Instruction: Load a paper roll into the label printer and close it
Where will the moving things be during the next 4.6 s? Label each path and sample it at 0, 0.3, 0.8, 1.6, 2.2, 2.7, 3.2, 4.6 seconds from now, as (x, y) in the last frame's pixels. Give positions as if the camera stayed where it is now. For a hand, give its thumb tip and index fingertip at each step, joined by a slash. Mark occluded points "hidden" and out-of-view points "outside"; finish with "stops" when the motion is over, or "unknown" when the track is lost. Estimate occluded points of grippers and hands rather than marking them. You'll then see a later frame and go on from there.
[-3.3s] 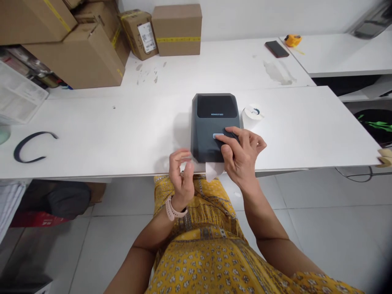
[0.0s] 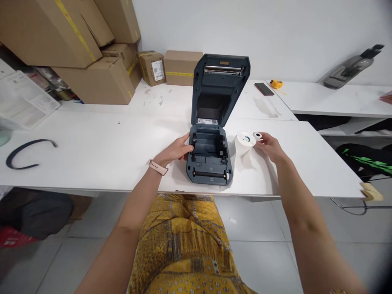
dark gray label printer: (212, 127) (212, 127) (212, 127) (212, 127) (212, 127) (211, 125) (211, 150) (213, 144)
small white paper roll: (257, 138) (235, 129) (231, 126) stops
large white paper roll: (244, 144) (244, 144) (244, 144) (220, 145) (205, 146) (207, 146) hidden hidden
left hand: (198, 149)/(197, 134) (198, 148)/(195, 133) (196, 148)/(195, 134) (196, 149)/(195, 133) (196, 149)/(197, 136) (195, 148)/(195, 134) (173, 154)/(171, 140) (199, 158)/(194, 144)
right hand: (250, 143)/(254, 136) (236, 134)/(234, 127) (266, 155)/(264, 161) unknown

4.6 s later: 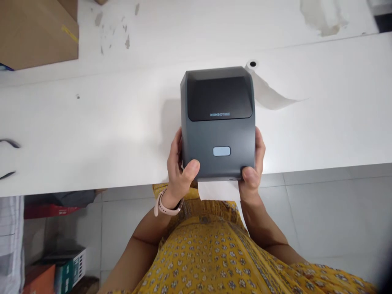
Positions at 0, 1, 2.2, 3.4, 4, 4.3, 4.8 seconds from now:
dark gray label printer: (219, 124) (216, 145) (216, 145) (217, 136) (216, 92) (215, 84) (215, 84)
left hand: (197, 159)/(187, 127) (207, 200)/(204, 200) (200, 194)/(190, 163) (180, 184)/(176, 149) (188, 128)/(181, 104) (189, 132)/(183, 107) (188, 136)/(191, 120)
right hand: (246, 169)/(254, 128) (252, 191)/(235, 159) (235, 174)/(222, 155) (253, 183)/(260, 146) unknown

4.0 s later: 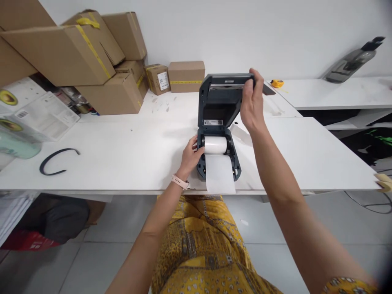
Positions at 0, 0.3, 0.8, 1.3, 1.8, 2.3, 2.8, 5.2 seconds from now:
small white paper roll: (235, 127) (235, 127) (235, 127) (235, 127) (235, 127) (235, 127) (250, 117) (216, 143)
large white paper roll: (216, 145) (216, 145) (214, 144) (267, 143) (245, 145) (243, 139) stops
left hand: (203, 146)/(199, 134) (202, 149)/(199, 137) (202, 150)/(204, 144) (201, 151)/(203, 144) (201, 151)/(204, 144) (201, 151)/(205, 143) (201, 151)/(204, 143) (217, 153)/(217, 145)
right hand: (244, 89)/(250, 64) (238, 91)/(245, 66) (212, 153)/(208, 139) (269, 153)/(263, 133) (238, 152)/(244, 138) (245, 122)/(242, 120) (255, 105)/(250, 110) (211, 147)/(211, 142)

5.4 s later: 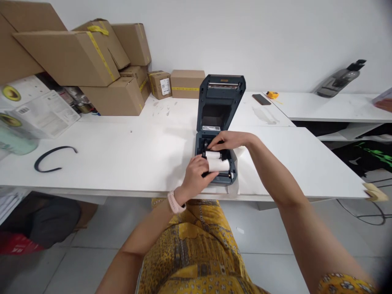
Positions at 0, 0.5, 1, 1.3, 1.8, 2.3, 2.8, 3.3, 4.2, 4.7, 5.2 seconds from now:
dark gray label printer: (217, 129) (217, 131) (218, 150) (217, 154) (217, 153) (217, 151) (216, 151) (216, 151) (219, 144) (217, 131) (217, 131)
left hand: (219, 170)/(215, 171) (213, 187)/(218, 187) (215, 189)/(218, 190) (213, 186)/(219, 184) (215, 184)/(216, 169) (218, 188)/(216, 175) (213, 189)/(218, 190) (207, 200)/(208, 187) (204, 176)/(203, 159) (194, 161)/(194, 155) (205, 152)/(200, 134)
right hand: (213, 152)/(211, 152) (244, 61)/(233, 69) (236, 167)/(228, 154) (230, 179)/(222, 168) (235, 179)/(224, 164) (239, 175)/(224, 167) (241, 177)/(227, 164) (225, 166)/(215, 158) (250, 130)/(245, 104) (226, 105)/(222, 94) (211, 154)/(206, 149)

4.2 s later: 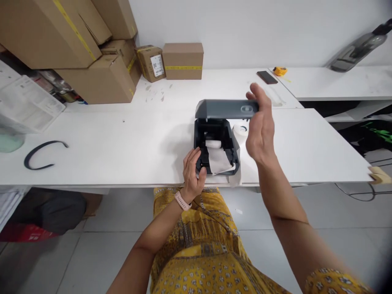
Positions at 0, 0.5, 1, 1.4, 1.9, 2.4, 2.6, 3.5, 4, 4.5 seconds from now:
dark gray label printer: (219, 132) (216, 118) stops
small white paper roll: (213, 144) (213, 144) (214, 144) (211, 144) (215, 140) (267, 146) (250, 142) stops
large white paper roll: (241, 133) (241, 133) (241, 133) (241, 133) (241, 133) (241, 133) (241, 133) (220, 135) (211, 136) (213, 137)
left hand: (204, 169)/(202, 151) (192, 153)/(192, 146) (204, 141)/(198, 121) (199, 144)/(197, 121) (198, 143)/(197, 120) (198, 144)/(196, 123) (198, 144)/(197, 123) (197, 144)/(196, 121) (199, 144)/(195, 122) (203, 143)/(199, 125)
right hand: (257, 117)/(252, 83) (228, 85)/(223, 70) (211, 144)/(205, 138) (214, 146)/(209, 142) (211, 145)/(207, 141) (262, 154)/(260, 148) (248, 149)/(248, 142) unknown

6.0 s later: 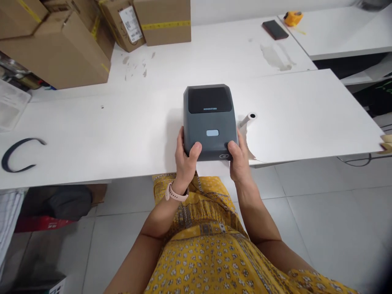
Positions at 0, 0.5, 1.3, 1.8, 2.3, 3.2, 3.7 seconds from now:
dark gray label printer: (210, 123) (211, 122) (210, 125) (210, 125) (210, 125) (209, 126) (208, 96)
left hand: (200, 142)/(188, 125) (198, 150)/(186, 131) (212, 170)/(209, 184) (191, 156)/(182, 135) (175, 147)/(176, 135) (186, 157)/(180, 134) (187, 126)/(183, 117)
right hand: (228, 143)/(231, 122) (229, 143)/(237, 120) (239, 152)/(222, 140) (219, 142)/(209, 136) (236, 153)/(242, 124) (238, 149)/(240, 119) (244, 0)/outside

